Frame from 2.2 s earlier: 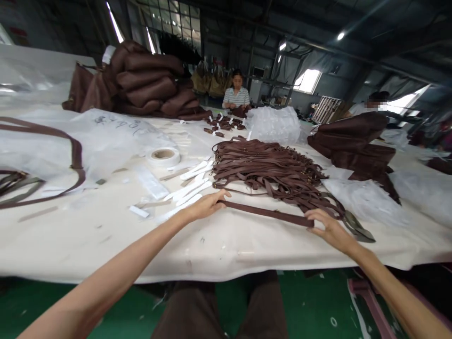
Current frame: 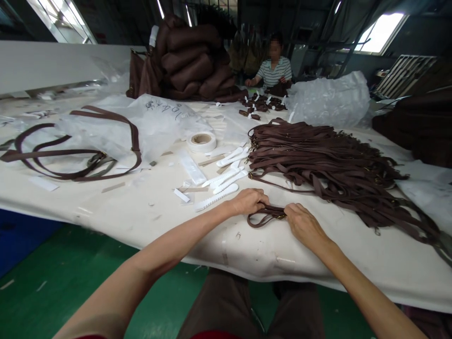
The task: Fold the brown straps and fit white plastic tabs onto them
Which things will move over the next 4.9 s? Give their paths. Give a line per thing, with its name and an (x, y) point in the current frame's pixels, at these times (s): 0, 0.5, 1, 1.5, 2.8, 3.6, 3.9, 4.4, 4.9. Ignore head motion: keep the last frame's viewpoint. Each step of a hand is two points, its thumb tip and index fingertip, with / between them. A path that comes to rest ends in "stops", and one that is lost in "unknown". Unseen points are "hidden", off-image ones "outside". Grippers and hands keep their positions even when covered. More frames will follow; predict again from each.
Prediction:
brown strap with buckle: (270, 214) (278, 216) (274, 225) (177, 221) (302, 194) (282, 196) stops
white serrated plastic tabs: (218, 198) (218, 198) (218, 198) (218, 198) (381, 265) (356, 243) (344, 252) (323, 257) (305, 236)
bunch of white plastic tabs: hidden hidden hidden hidden hidden hidden hidden (227, 183) (235, 172)
left hand: (261, 204)/(268, 206) (272, 217)/(272, 204) (265, 226)/(261, 223) (167, 236)/(169, 232) (299, 196)/(303, 192) (326, 218)/(335, 226) (335, 255)/(330, 252) (293, 223)/(296, 246) (245, 171)/(242, 165)
right hand: (291, 215)/(286, 221) (289, 214)/(282, 211) (283, 214)/(279, 210) (222, 197)/(227, 193) (384, 240)/(375, 238) (375, 255)/(360, 237) (355, 258)/(339, 247) (350, 257)/(328, 245) (303, 223)/(297, 221)

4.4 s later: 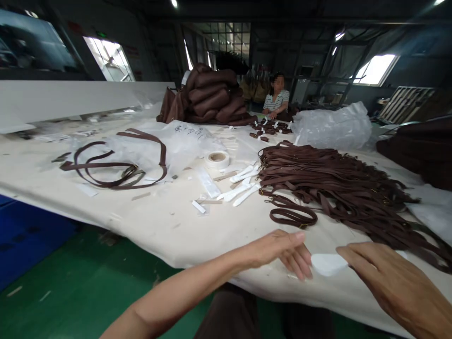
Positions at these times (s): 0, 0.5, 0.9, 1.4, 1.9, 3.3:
white serrated plastic tabs: (332, 264) (315, 247) (299, 229) (299, 227) (284, 213) (251, 239)
bunch of white plastic tabs: (244, 195) (251, 186) (266, 193) (296, 223) (277, 213) (249, 237)
left hand: (303, 232)/(307, 257) (258, 185)/(255, 181) (264, 202)/(265, 200) (291, 232)/(293, 218) (278, 236)/(278, 219) (243, 240)/(250, 225)
right hand: (359, 269)/(338, 256) (313, 236)/(307, 236) (301, 222)/(294, 223) (303, 224)/(297, 225) (281, 222)/(279, 224) (263, 248)/(257, 234)

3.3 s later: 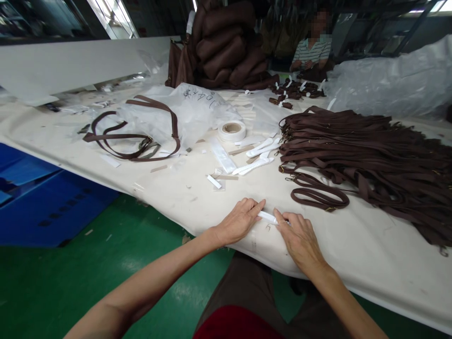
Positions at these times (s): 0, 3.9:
white serrated plastic tabs: (268, 218) (389, 244)
bunch of white plastic tabs: (267, 217) (429, 263)
left hand: (260, 217)/(268, 203) (417, 223)/(388, 221)
right hand: (281, 227)/(275, 213) (437, 245)/(419, 244)

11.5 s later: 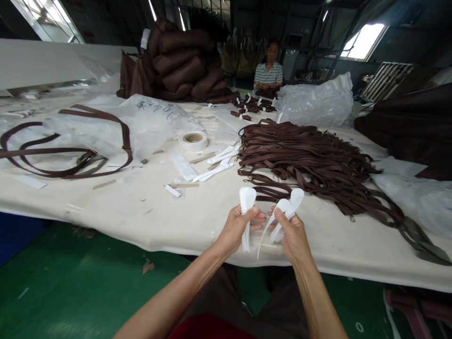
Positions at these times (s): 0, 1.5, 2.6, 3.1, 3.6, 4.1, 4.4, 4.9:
white serrated plastic tabs: (285, 213) (286, 220) (280, 216) (306, 219) (317, 208) (324, 217) stops
bunch of white plastic tabs: (246, 213) (264, 197) (256, 208) (263, 207) (252, 184) (254, 218) (253, 229) (254, 254)
left hand: (261, 207)/(259, 213) (280, 205)/(278, 208) (274, 208)/(265, 219) (280, 205)/(270, 216) (258, 188)/(257, 186) (266, 213)/(265, 223) (264, 227)/(263, 241) (269, 257)/(259, 263)
right hand: (275, 210)/(275, 214) (276, 225)/(282, 231) (275, 221)/(277, 225) (298, 218)/(300, 223) (320, 214)/(323, 204) (270, 215)/(267, 211) (263, 220)/(266, 234) (268, 240)/(258, 239)

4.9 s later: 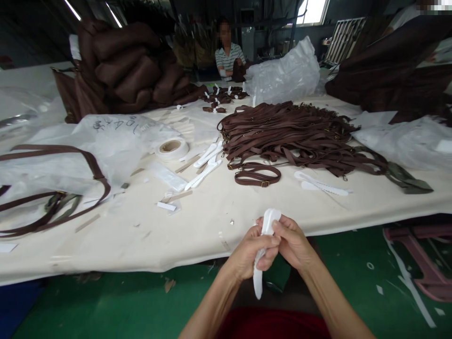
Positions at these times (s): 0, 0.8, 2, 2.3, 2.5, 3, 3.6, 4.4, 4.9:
bunch of white plastic tabs: (265, 240) (268, 239) (266, 232) (260, 231) (266, 233) (261, 234) (259, 232) (260, 235) (267, 239)
left hand: (280, 238)/(272, 246) (281, 231)/(279, 238) (272, 223)/(271, 227) (270, 222)/(269, 228) (274, 225)/(273, 232) (274, 223)/(273, 227) (271, 221)/(270, 231) (275, 224)/(277, 234) (281, 231)/(281, 251)
right hand: (274, 223)/(265, 225) (275, 225)/(277, 233) (282, 216)/(281, 221) (286, 213)/(285, 216) (274, 219)/(278, 226) (277, 219)/(275, 218) (285, 213)/(283, 212) (283, 214)/(284, 221) (271, 221)/(274, 231)

